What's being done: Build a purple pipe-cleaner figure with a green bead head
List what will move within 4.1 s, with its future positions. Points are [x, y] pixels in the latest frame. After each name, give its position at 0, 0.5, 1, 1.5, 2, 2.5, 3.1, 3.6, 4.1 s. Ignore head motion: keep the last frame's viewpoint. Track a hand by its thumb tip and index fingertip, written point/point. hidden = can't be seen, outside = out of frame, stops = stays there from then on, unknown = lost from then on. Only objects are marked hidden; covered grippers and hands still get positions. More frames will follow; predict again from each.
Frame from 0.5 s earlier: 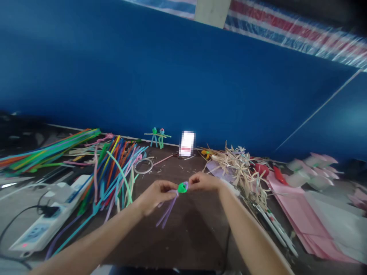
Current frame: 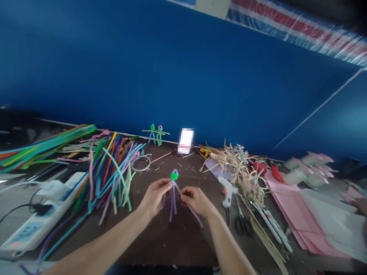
purple pipe-cleaner figure with green head: [174, 186] [176, 189] [176, 192] [176, 191] [175, 190] [176, 192] [176, 203] [174, 196] [174, 194]
left hand: [175, 185]/[174, 183] [178, 187]/[176, 186] [176, 193]/[178, 191] [177, 190]/[174, 195] [178, 189]/[174, 193] [177, 189]/[175, 190] [179, 204]/[175, 206] [177, 191]/[174, 196] [175, 189]/[174, 193]
right hand: [181, 196]/[179, 197] [177, 188]/[176, 192] [182, 189]/[180, 191] [182, 191]/[182, 192] [179, 197]/[176, 199] [184, 199]/[176, 193] [185, 200]/[181, 203] [181, 204]/[174, 200] [182, 202]/[176, 196]

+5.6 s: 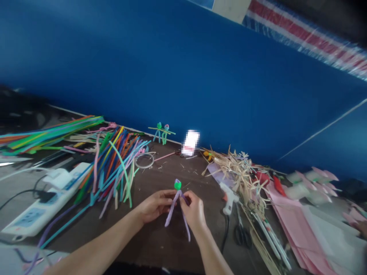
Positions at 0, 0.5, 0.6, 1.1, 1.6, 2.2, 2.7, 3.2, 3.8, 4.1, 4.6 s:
purple pipe-cleaner figure with green head: [178, 195] [180, 193] [181, 193] [184, 192] [185, 191] [179, 185] [180, 184] [179, 183] [183, 186] [180, 187] [180, 188]
left hand: [174, 203]/[180, 192] [176, 197]/[180, 192] [177, 197]/[181, 192] [179, 195]/[183, 193] [188, 188]/[189, 190] [183, 182]/[184, 184] [184, 183]/[185, 183] [183, 181]/[183, 181] [183, 184]/[183, 182] [184, 185]/[179, 185] [183, 187]/[180, 187]
right hand: [182, 198]/[181, 201] [181, 196]/[177, 199] [182, 196]/[178, 200] [183, 196]/[179, 200] [185, 195]/[182, 196] [182, 192]/[181, 194] [183, 188]/[180, 190] [184, 189]/[181, 189] [188, 191]/[186, 192] [187, 191]/[185, 191] [185, 189]/[184, 189]

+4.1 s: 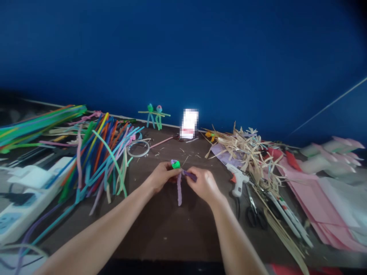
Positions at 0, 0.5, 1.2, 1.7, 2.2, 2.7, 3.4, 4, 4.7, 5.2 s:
left hand: [184, 170]/[179, 171] [183, 172]/[180, 172] [183, 174]/[184, 164] [182, 173]/[183, 171] [182, 173]/[182, 174] [183, 173]/[181, 174] [181, 175]/[179, 177] [178, 174]/[178, 177] [184, 176]/[180, 178] [183, 176]/[181, 176]
right hand: [189, 176]/[186, 177] [186, 175]/[184, 174] [189, 177]/[188, 176] [189, 174]/[186, 175] [187, 175]/[183, 173] [188, 173]/[183, 174] [185, 174]/[178, 174] [187, 176]/[179, 177] [187, 179]/[186, 178] [185, 175]/[181, 175]

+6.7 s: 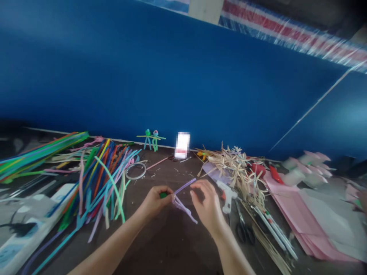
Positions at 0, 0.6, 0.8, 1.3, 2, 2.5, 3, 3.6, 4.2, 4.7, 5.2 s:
purple pipe-cleaner figure with green head: [175, 196] [171, 212] [167, 221] [173, 204] [167, 216] [172, 199] [167, 212] [169, 197] [168, 204] stops
left hand: [176, 196]/[174, 199] [175, 211]/[170, 215] [172, 223]/[171, 226] [173, 204]/[171, 211] [170, 214]/[171, 216] [173, 199]/[174, 199] [170, 210]/[172, 210] [171, 193]/[172, 192] [169, 203]/[172, 203] [171, 202]/[173, 201] [174, 202]/[172, 203]
right hand: [195, 193]/[190, 189] [181, 212]/[175, 213] [180, 217]/[177, 219] [179, 207]/[177, 211] [176, 213]/[179, 216] [181, 206]/[177, 208] [180, 207]/[181, 210] [180, 200]/[176, 201] [181, 196]/[178, 197] [180, 207]/[174, 205] [178, 202]/[176, 204]

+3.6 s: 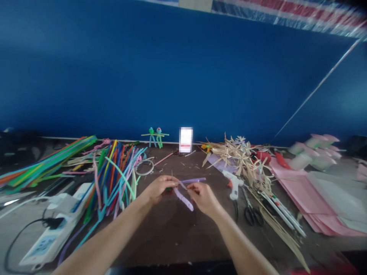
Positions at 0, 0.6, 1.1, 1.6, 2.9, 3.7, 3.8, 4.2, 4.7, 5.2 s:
purple pipe-cleaner figure with green head: [177, 188] [177, 195] [178, 193] [179, 194] [184, 193] [183, 197] [182, 199] [180, 203] [181, 194] [179, 200]
left hand: [179, 184]/[180, 183] [178, 193]/[181, 193] [180, 192]/[181, 191] [182, 192]/[180, 193] [188, 190]/[187, 194] [187, 194]/[185, 196] [186, 196]/[185, 198] [181, 199]/[183, 199] [184, 190]/[184, 193] [184, 199]/[183, 202]
right hand: [188, 190]/[184, 191] [188, 186]/[185, 187] [189, 196]/[183, 195] [186, 191]/[184, 193] [188, 191]/[187, 192] [189, 198]/[189, 197] [187, 200]/[188, 205] [190, 195]/[187, 199] [188, 197]/[183, 199] [187, 196]/[187, 198]

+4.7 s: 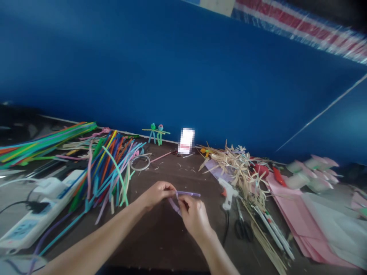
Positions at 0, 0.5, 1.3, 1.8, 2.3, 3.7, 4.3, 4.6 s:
purple pipe-cleaner figure with green head: [174, 196] [171, 203] [173, 195] [173, 195] [175, 202] [173, 207] stops
left hand: [178, 193]/[177, 196] [177, 202]/[175, 205] [176, 194]/[176, 197] [177, 192]/[176, 195] [179, 198]/[178, 203] [181, 204]/[177, 206] stops
right hand: [181, 201]/[175, 201] [180, 199]/[180, 201] [183, 203]/[177, 202] [185, 197]/[186, 192] [180, 201]/[180, 201] [181, 207]/[180, 203] stops

